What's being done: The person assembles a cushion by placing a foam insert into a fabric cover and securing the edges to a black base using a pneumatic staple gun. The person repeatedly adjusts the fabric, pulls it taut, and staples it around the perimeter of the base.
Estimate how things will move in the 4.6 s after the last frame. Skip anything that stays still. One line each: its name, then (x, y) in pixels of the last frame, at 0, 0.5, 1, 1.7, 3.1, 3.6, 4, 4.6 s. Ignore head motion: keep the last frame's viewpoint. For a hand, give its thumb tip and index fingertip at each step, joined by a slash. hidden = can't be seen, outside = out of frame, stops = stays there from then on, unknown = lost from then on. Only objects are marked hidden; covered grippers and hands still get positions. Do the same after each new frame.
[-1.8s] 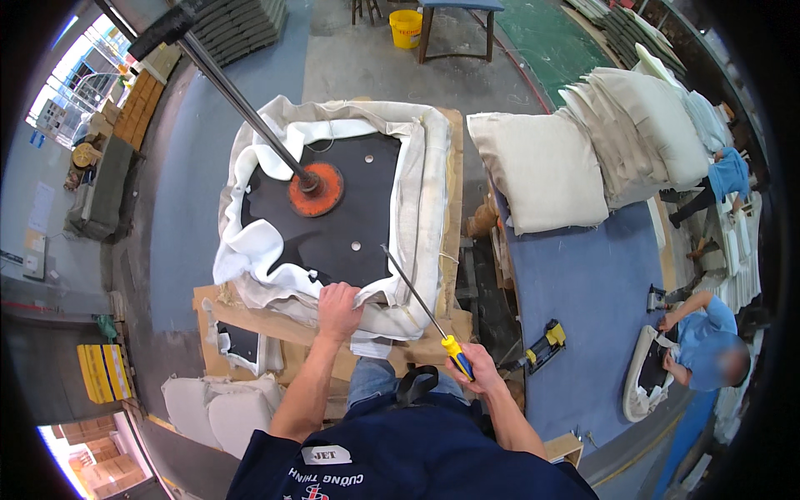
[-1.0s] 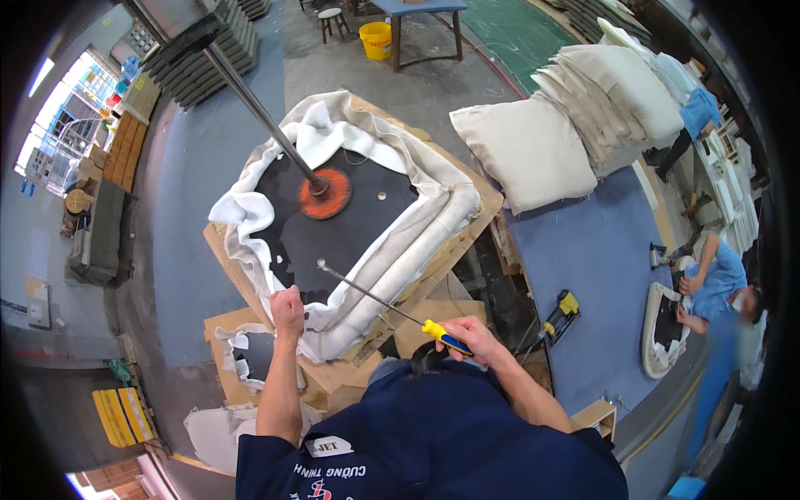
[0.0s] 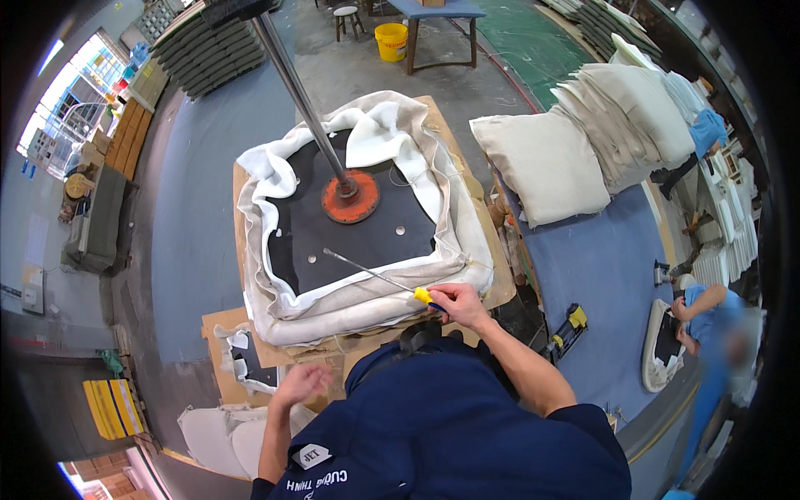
long screwdriver with yellow and blue handle: (400, 286) (399, 290) (445, 299) (440, 303) (442, 315) (439, 317) (443, 312) (445, 320)
left hand: (320, 376)/(326, 368) (344, 333)/(342, 319) (363, 291)/(351, 260) (368, 274)/(354, 250) stops
right hand: (432, 294)/(426, 293) (429, 293)/(424, 295) (468, 327)/(464, 309) (477, 327)/(462, 310) (470, 341)/(462, 320) (465, 346)/(456, 322) (469, 332)/(462, 317) (475, 327)/(464, 339)

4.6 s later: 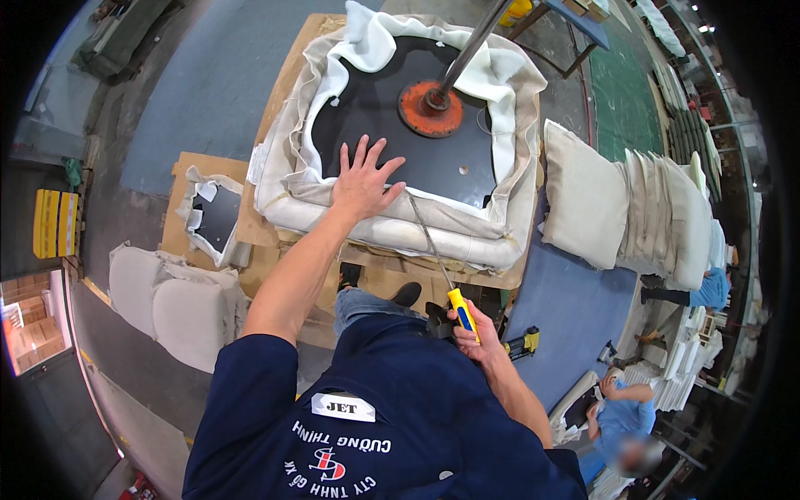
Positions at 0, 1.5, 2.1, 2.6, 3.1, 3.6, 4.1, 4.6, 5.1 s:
long screwdriver with yellow and blue handle: (446, 278) (481, 283) (462, 276) (454, 276) (430, 299) (438, 304) (440, 314) (445, 322) (451, 327)
beige seat cushion with black base: hidden (419, 134) (422, 137) (428, 140) (437, 141) stops
right hand: (470, 299)/(455, 305) (488, 308)/(467, 303) (471, 305)/(454, 309) (469, 304)/(452, 310) (456, 319)/(444, 322) (465, 326)/(455, 335) (463, 333)/(450, 342) (468, 343)/(445, 349) (477, 354)/(442, 350)

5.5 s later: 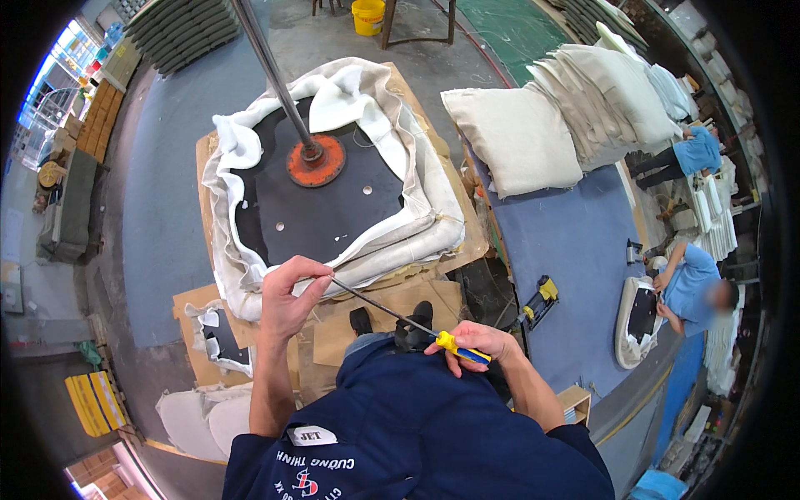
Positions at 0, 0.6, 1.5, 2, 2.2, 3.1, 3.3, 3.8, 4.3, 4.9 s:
long screwdriver with yellow and blue handle: (419, 326) (403, 312) (441, 281) (380, 192) (341, 182) (417, 265) (414, 271) (401, 313) (406, 222) (335, 226)
beige seat cushion with black base: (326, 186) (326, 186) (318, 189) (308, 195) (301, 201) (303, 217) (294, 223) (289, 228) stops
left hand: (324, 276)/(327, 266) (316, 259)/(313, 258) (356, 271)/(347, 254) (358, 279)/(355, 263) (360, 278)/(355, 264) (351, 284)/(348, 274) (334, 283)/(329, 274) (307, 325)/(317, 322) (273, 341)/(255, 331) (314, 276)/(297, 260)
right hand: (454, 340)/(427, 351) (432, 333)/(414, 333) (452, 307)/(434, 304) (348, 245)/(346, 232) (316, 232)/(320, 222) (447, 276)/(433, 255) (445, 291)/(429, 266) (437, 320)/(412, 301) (365, 270)/(353, 249) (319, 249)/(319, 241)

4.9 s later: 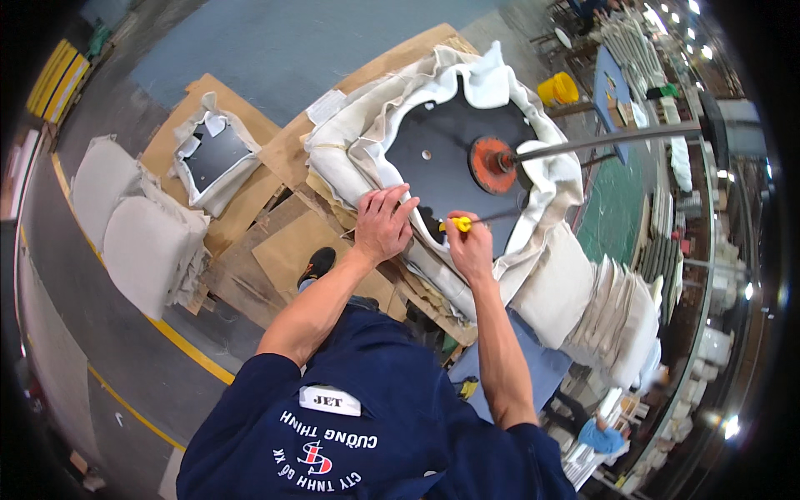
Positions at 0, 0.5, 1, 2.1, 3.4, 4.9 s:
long screwdriver with yellow and blue handle: (481, 220) (515, 259) (483, 317) (490, 256) (474, 266) (434, 289)
beige seat cushion with black base: (452, 175) (458, 172) (474, 172) (458, 160) (462, 154) (472, 162)
left hand: (404, 221)/(414, 198) (395, 208)/(404, 185) (445, 228)/(450, 206) (413, 208)/(417, 170) (385, 155)/(391, 127) (411, 197)/(408, 188)
right hand: (449, 216)/(452, 210) (465, 245)/(466, 230) (477, 352)/(487, 335) (523, 279)/(519, 267) (493, 305)/(494, 281) (435, 327)/(443, 306)

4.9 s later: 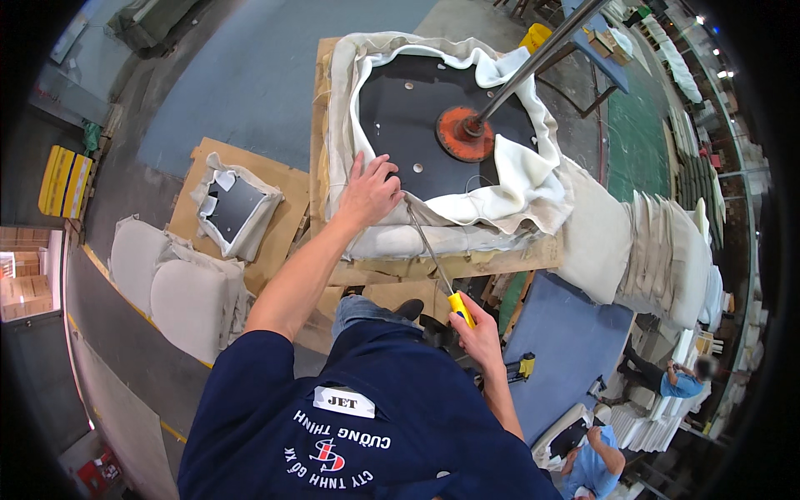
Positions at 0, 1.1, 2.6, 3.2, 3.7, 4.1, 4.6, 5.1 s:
long screwdriver with yellow and blue handle: (444, 278) (440, 271) (437, 268) (482, 270) (467, 316) (456, 327) (527, 331) (501, 254)
left hand: (399, 196)/(393, 189) (400, 195)/(393, 189) (400, 193)/(393, 188) (400, 195)/(393, 192) (401, 244)/(404, 231) (393, 263)/(398, 262) (435, 291)/(444, 286) (394, 236)/(397, 222)
right hand: (451, 315)/(458, 292) (457, 310)/(459, 290) (466, 291)/(445, 302) (492, 293)/(463, 300) (481, 329)/(459, 338) (475, 336)/(463, 352) (534, 318)/(512, 313) (458, 235)/(459, 218)

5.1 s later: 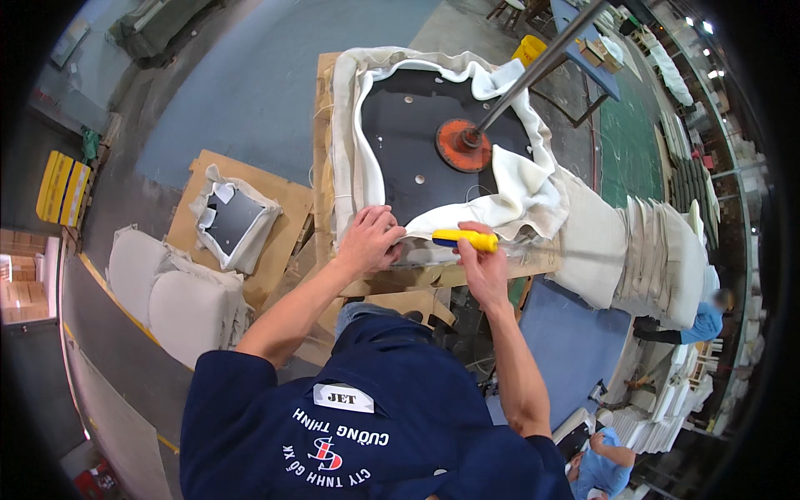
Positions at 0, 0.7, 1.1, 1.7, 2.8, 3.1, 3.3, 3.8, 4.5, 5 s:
long screwdriver with yellow and blue handle: (512, 246) (389, 190) (504, 205) (492, 296) (513, 288) stops
beige seat cushion with black base: (444, 155) (416, 147) (436, 151) (454, 156) (448, 155) (448, 155) (449, 157) (453, 157) (457, 159) (463, 159)
left hand: (397, 246)/(400, 232) (403, 244)/(398, 233) (399, 243)/(401, 232) (390, 235)/(391, 226) (392, 232)/(391, 224) (393, 232)/(389, 224) (393, 231)/(389, 223) (392, 235)/(390, 225) (421, 256)/(422, 242) (437, 267)/(442, 249)
right hand: (461, 242)/(461, 226) (424, 198)/(427, 184) (463, 236)/(468, 219) (466, 320)/(473, 318) (447, 221)/(451, 203) (446, 216)/(454, 218) (446, 219)/(454, 220) (419, 263)/(432, 258) (428, 256)/(425, 245) (453, 244)/(448, 238)

